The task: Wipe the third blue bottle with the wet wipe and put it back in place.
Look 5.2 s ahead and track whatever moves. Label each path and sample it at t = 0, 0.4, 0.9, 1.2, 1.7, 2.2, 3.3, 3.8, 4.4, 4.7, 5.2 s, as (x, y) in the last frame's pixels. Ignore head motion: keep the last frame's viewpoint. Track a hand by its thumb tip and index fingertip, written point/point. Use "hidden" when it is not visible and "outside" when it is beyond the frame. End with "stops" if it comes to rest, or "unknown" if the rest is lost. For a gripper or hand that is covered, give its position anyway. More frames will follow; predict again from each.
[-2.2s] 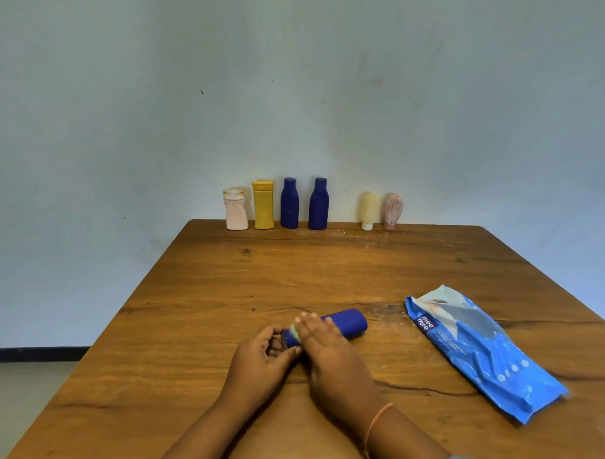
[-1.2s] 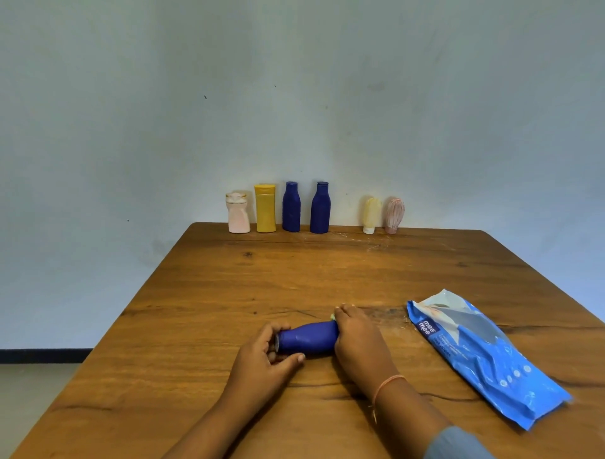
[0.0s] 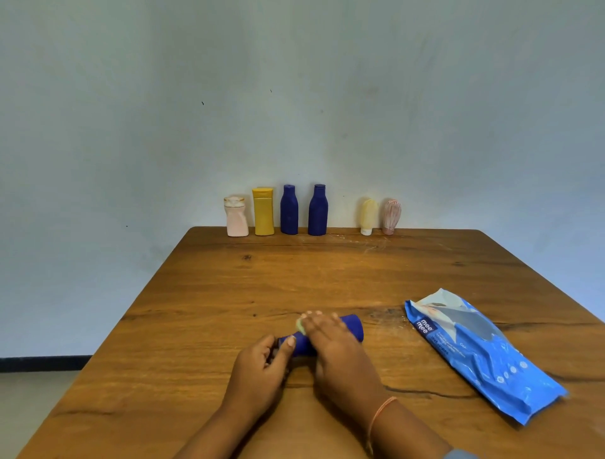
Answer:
slim dark blue bottle: (321, 335) (319, 337) (318, 344) (312, 345) (321, 341) (316, 316) (310, 339) (309, 333) (310, 338) (309, 343) (293, 326)
pale green wet wipe: (302, 325) (308, 326) (339, 321) (332, 325) (277, 349) (351, 317) (305, 300) (320, 312) (307, 306) (299, 311) (345, 319)
left hand: (290, 341)/(287, 359) (294, 356)/(295, 334) (287, 327)/(292, 360) (300, 358)/(290, 327) (290, 357)/(283, 352) (301, 322)/(293, 303) (321, 317)/(327, 288) (323, 314)/(321, 287) (318, 316)/(322, 290) (313, 318)/(318, 287) (285, 301)/(277, 294)
right hand: (318, 344)/(302, 317) (320, 346)/(309, 312) (351, 326)/(336, 307) (342, 329)/(332, 305) (295, 379)/(280, 348) (358, 318)/(349, 296) (320, 309)/(296, 279) (333, 313)/(305, 274) (326, 336)/(302, 316) (306, 309)/(282, 270) (357, 319)/(334, 295)

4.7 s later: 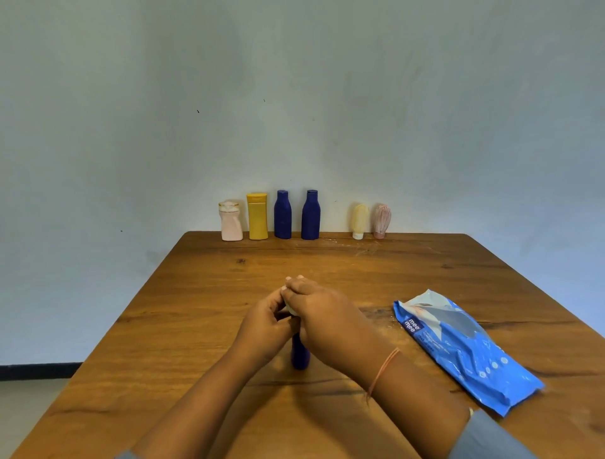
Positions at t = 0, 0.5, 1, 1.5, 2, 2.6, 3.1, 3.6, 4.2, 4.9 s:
slim dark blue bottle: (300, 341) (285, 324) (282, 324) (280, 321) (278, 313) (272, 313) (272, 304) (271, 311) (274, 310) (289, 305)
pale green wet wipe: (290, 309) (335, 317) (314, 313) (313, 311) (314, 308) (306, 311) (314, 323) (322, 291) (324, 314) (317, 336)
left hand: (304, 316)/(308, 287) (277, 301)/(270, 294) (263, 313)/(277, 321) (261, 312)/(269, 314) (257, 304)/(266, 306) (247, 306)/(257, 307) (244, 302)/(257, 304) (251, 302)/(261, 301) (254, 295)/(255, 298) (277, 289)/(264, 293)
right hand: (297, 307)/(274, 270) (346, 317)/(324, 294) (326, 318)/(317, 282) (326, 321)/(320, 282) (324, 317)/(321, 276) (318, 323)/(313, 286) (327, 325)/(321, 290) (308, 323)/(300, 277) (319, 321)/(321, 283) (327, 333)/(313, 315)

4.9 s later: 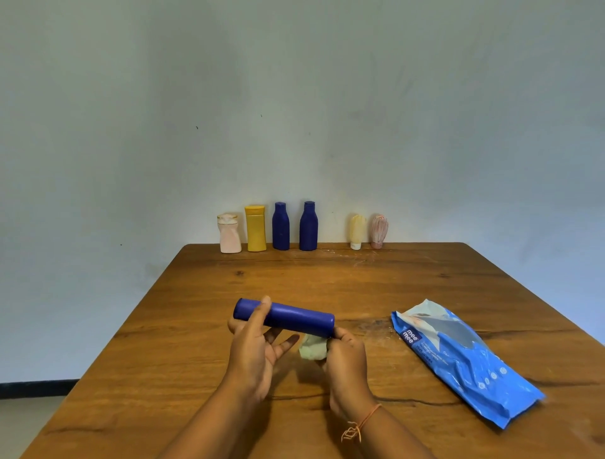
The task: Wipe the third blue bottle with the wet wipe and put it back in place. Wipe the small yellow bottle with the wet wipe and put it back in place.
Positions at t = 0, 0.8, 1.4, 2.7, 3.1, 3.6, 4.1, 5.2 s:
slim dark blue bottle: (285, 317) (311, 255) (334, 233) (332, 227) stops
small yellow bottle with white cap: (356, 231) (356, 231) (356, 231) (356, 231) (356, 231) (356, 230) (363, 233) (315, 343)
pale green wet wipe: (314, 348) (359, 300) (358, 289) (358, 288) (358, 288) (360, 290) (360, 289) (323, 324)
left hand: (273, 302)/(260, 305) (322, 254)/(297, 206) (341, 220)/(339, 208) (343, 217)/(335, 195) (370, 236)/(360, 220) (363, 242)/(349, 235) (366, 245)/(351, 234) (306, 362)/(301, 338)
right hand: (323, 345)/(310, 327) (371, 295)/(359, 282) (372, 276)/(360, 272) (370, 277)/(358, 273) (370, 280)/(358, 275) (370, 284)/(358, 277) (372, 281)/(360, 274) (334, 309)/(319, 299)

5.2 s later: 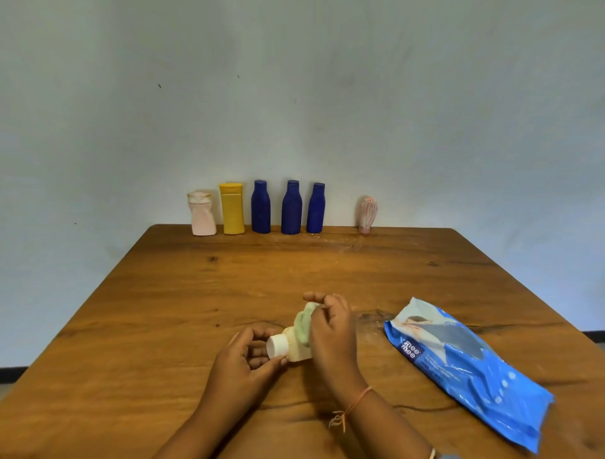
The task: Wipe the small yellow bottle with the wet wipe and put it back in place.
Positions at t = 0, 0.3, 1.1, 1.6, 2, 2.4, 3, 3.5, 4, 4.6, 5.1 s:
pale green wet wipe: (304, 324) (280, 322) (310, 320) (326, 318) (301, 337) (294, 326) (317, 341) (316, 332) (315, 323) (307, 324) (297, 321)
left hand: (284, 365)/(279, 338) (272, 359)/(278, 337) (276, 360)/(275, 347) (282, 364)/(274, 347) (282, 366)/(274, 347) (281, 365)/(275, 347) (282, 363)/(273, 347) (279, 364)/(274, 347) (282, 363)/(273, 346) (282, 360)/(275, 345) (278, 354)/(278, 336)
right hand: (318, 306)/(301, 296) (274, 354)/(257, 319) (280, 352)/(270, 310) (334, 316)/(319, 298) (304, 322)/(292, 319) (299, 331)/(298, 292) (324, 339)/(304, 307) (288, 344)/(291, 304) (332, 330)/(320, 300) (322, 333)/(310, 299) (310, 347)/(301, 304)

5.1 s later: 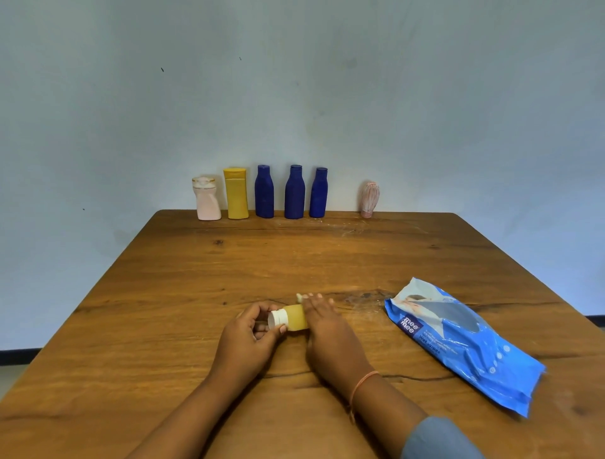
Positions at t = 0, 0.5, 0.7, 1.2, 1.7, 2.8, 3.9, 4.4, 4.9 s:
pale green wet wipe: (301, 298) (270, 301) (305, 296) hidden hidden hidden (330, 304) (308, 319) (308, 306)
left hand: (283, 328)/(283, 312) (275, 317)/(280, 307) (283, 322)/(278, 314) (282, 335)/(284, 318) (280, 334)/(285, 318) (278, 332)/(283, 318) (283, 324)/(281, 306) (282, 323)/(282, 305) (280, 319)/(280, 310)
right hand: (314, 322)/(305, 282) (280, 327)/(271, 288) (316, 321)/(307, 283) (291, 322)/(280, 285) (282, 325)/(273, 289) (280, 325)/(269, 290) (322, 302)/(322, 309) (313, 291)/(308, 274) (313, 315)/(299, 280)

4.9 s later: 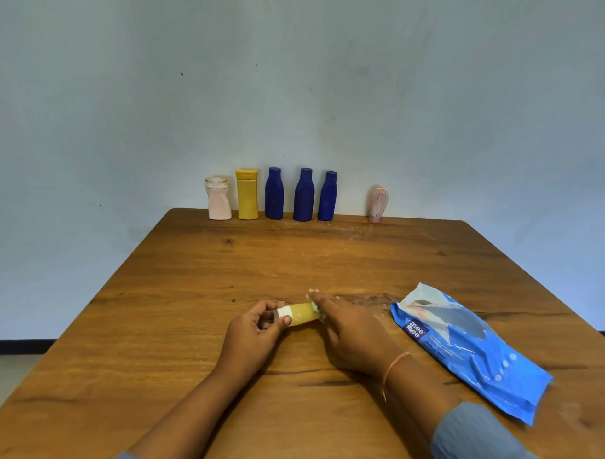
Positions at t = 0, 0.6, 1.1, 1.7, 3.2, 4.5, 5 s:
pale green wet wipe: (315, 306) (320, 304) (324, 304) (321, 308) (321, 305) (321, 299) (329, 309)
left hand: (288, 318)/(288, 309) (285, 328)/(289, 304) (285, 325)/(288, 301) (281, 317)/(286, 304) (287, 322)/(287, 303) (282, 323)/(283, 300) (283, 324)/(281, 299)
right hand: (320, 315)/(307, 280) (297, 317)/(287, 279) (330, 306)/(320, 278) (324, 300)/(317, 267) (328, 311)/(320, 282) (328, 317)/(320, 282) (337, 316)/(327, 285)

